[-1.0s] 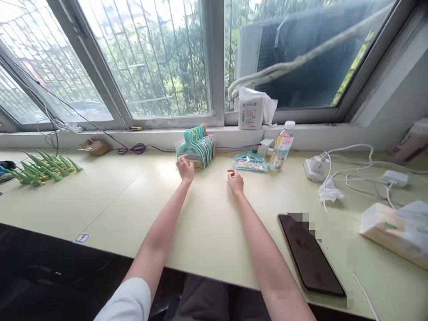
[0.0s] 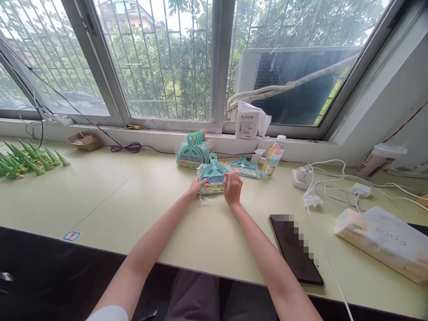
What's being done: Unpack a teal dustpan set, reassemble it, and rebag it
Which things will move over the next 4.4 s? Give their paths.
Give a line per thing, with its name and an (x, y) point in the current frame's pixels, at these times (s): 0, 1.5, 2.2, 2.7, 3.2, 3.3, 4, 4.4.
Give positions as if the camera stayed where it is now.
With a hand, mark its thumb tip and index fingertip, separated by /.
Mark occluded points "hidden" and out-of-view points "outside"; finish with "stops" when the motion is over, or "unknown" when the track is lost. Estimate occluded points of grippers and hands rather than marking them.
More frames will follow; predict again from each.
teal dustpan: (213, 177) (219, 179) (212, 187) (212, 186) (222, 178) (220, 179) (218, 185) (214, 182)
teal hand brush with blue bristles: (213, 177) (218, 177) (212, 186) (212, 185) (221, 177) (220, 178) (217, 184) (213, 181)
colorful paper label: (213, 188) (222, 183) (217, 188) (219, 186) (226, 182) (225, 181) (261, 197) (312, 209)
clear plastic bag: (213, 183) (221, 183) (205, 179) (182, 183) (169, 179) stops
left hand: (209, 178)/(207, 177) (202, 173)/(207, 176) (193, 170)/(194, 169) (172, 170)/(173, 171) (199, 174)/(203, 173) (208, 178)/(210, 177) (205, 178)/(209, 177) (202, 176)/(205, 176)
right hand: (226, 179)/(222, 176) (229, 182)/(232, 182) (222, 184)/(225, 181) (225, 184)/(228, 180) (232, 182)/(235, 181) (230, 182)/(230, 183) (262, 184)/(253, 182) (239, 181)/(242, 179)

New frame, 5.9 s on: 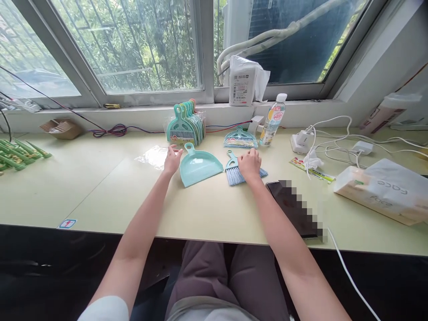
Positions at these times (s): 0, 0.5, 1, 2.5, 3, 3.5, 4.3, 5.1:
teal dustpan: (199, 167) (201, 169) (227, 172) (223, 167) (216, 161) (213, 160) (206, 158) (211, 158)
teal hand brush with blue bristles: (237, 169) (240, 174) (228, 167) (223, 166) (215, 160) (212, 159) (205, 157) (209, 156)
colorful paper label: (312, 171) (312, 171) (312, 171) (312, 171) (309, 168) (241, 164) (232, 163) (211, 171)
left hand: (182, 150)/(178, 146) (185, 163)/(183, 165) (207, 161)/(209, 158) (216, 161)/(218, 153) (208, 161)/(209, 158) (202, 154)/(202, 156) (203, 160)/(200, 155) (211, 165)/(209, 157)
right hand: (242, 156)/(242, 160) (234, 166)/(238, 165) (226, 162)/(227, 162) (219, 153)/(221, 154) (278, 163)/(281, 161) (244, 158)/(247, 153) (230, 164)/(229, 158) (213, 163)/(213, 147)

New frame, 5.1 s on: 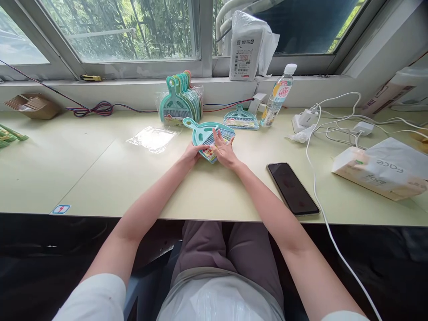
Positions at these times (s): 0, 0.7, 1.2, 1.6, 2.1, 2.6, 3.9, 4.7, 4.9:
teal dustpan: (210, 139) (207, 138) (210, 134) (210, 132) (220, 132) (221, 136) (202, 142) (220, 125) (218, 123)
teal hand brush with blue bristles: (208, 137) (206, 138) (208, 132) (209, 130) (219, 131) (220, 135) (201, 141) (219, 121) (217, 121)
colorful paper label: (213, 152) (217, 146) (218, 139) (220, 137) (233, 132) (234, 136) (214, 142) (233, 127) (231, 127)
clear plastic bag: (152, 139) (152, 139) (152, 139) (152, 139) (151, 138) (160, 151) (179, 129) (191, 107) (187, 107)
left hand: (210, 146)/(207, 138) (210, 147)/(204, 134) (208, 142)/(203, 131) (212, 140)/(202, 128) (170, 145)/(175, 136) (176, 146)/(182, 148) (177, 136)/(178, 133) (175, 123)/(159, 111) (172, 117)/(184, 118)
right hand: (212, 145)/(211, 127) (221, 141)/(222, 141) (225, 135)/(226, 140) (218, 141)/(217, 137) (227, 139)/(228, 136) (227, 142)/(228, 139) (212, 144)/(211, 141) (226, 134)/(227, 131) (224, 135)/(226, 133)

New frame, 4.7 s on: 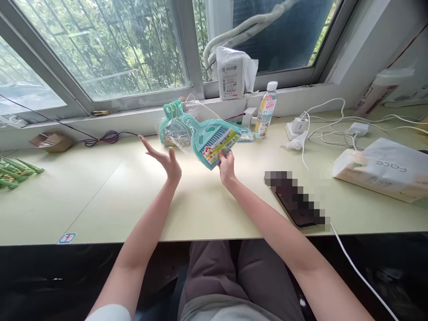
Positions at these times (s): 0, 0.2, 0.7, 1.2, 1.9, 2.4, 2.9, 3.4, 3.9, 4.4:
teal dustpan: (213, 142) (211, 141) (210, 141) (207, 141) (211, 143) (196, 147) (206, 153) (205, 155) (213, 146) (215, 139)
teal hand brush with blue bristles: (212, 139) (210, 139) (208, 139) (206, 139) (211, 143) (196, 146) (205, 152) (204, 153) (213, 144) (215, 138)
colorful paper label: (220, 146) (219, 146) (217, 146) (214, 147) (217, 150) (200, 151) (208, 160) (206, 161) (213, 152) (216, 147)
clear plastic bag: (184, 130) (182, 130) (189, 135) (199, 136) (211, 146) (196, 150) (205, 158) (204, 159) (212, 149) (214, 144)
left hand: (171, 145)/(157, 136) (168, 141)/(180, 139) (191, 147)/(198, 143) (206, 154)/(207, 148) (207, 157)/(204, 153) (187, 155)/(188, 149) (194, 165)/(195, 166) (197, 162)/(197, 163) (203, 160)/(194, 139) (206, 159)/(207, 153)
right hand: (220, 150)/(221, 147) (218, 151)/(220, 149) (216, 150)/(218, 147) (213, 150)/(215, 147) (218, 150)/(218, 149) (226, 155)/(218, 145) (224, 148)/(222, 149) (222, 153)/(220, 151) (229, 151)/(233, 147) (232, 149)/(236, 144)

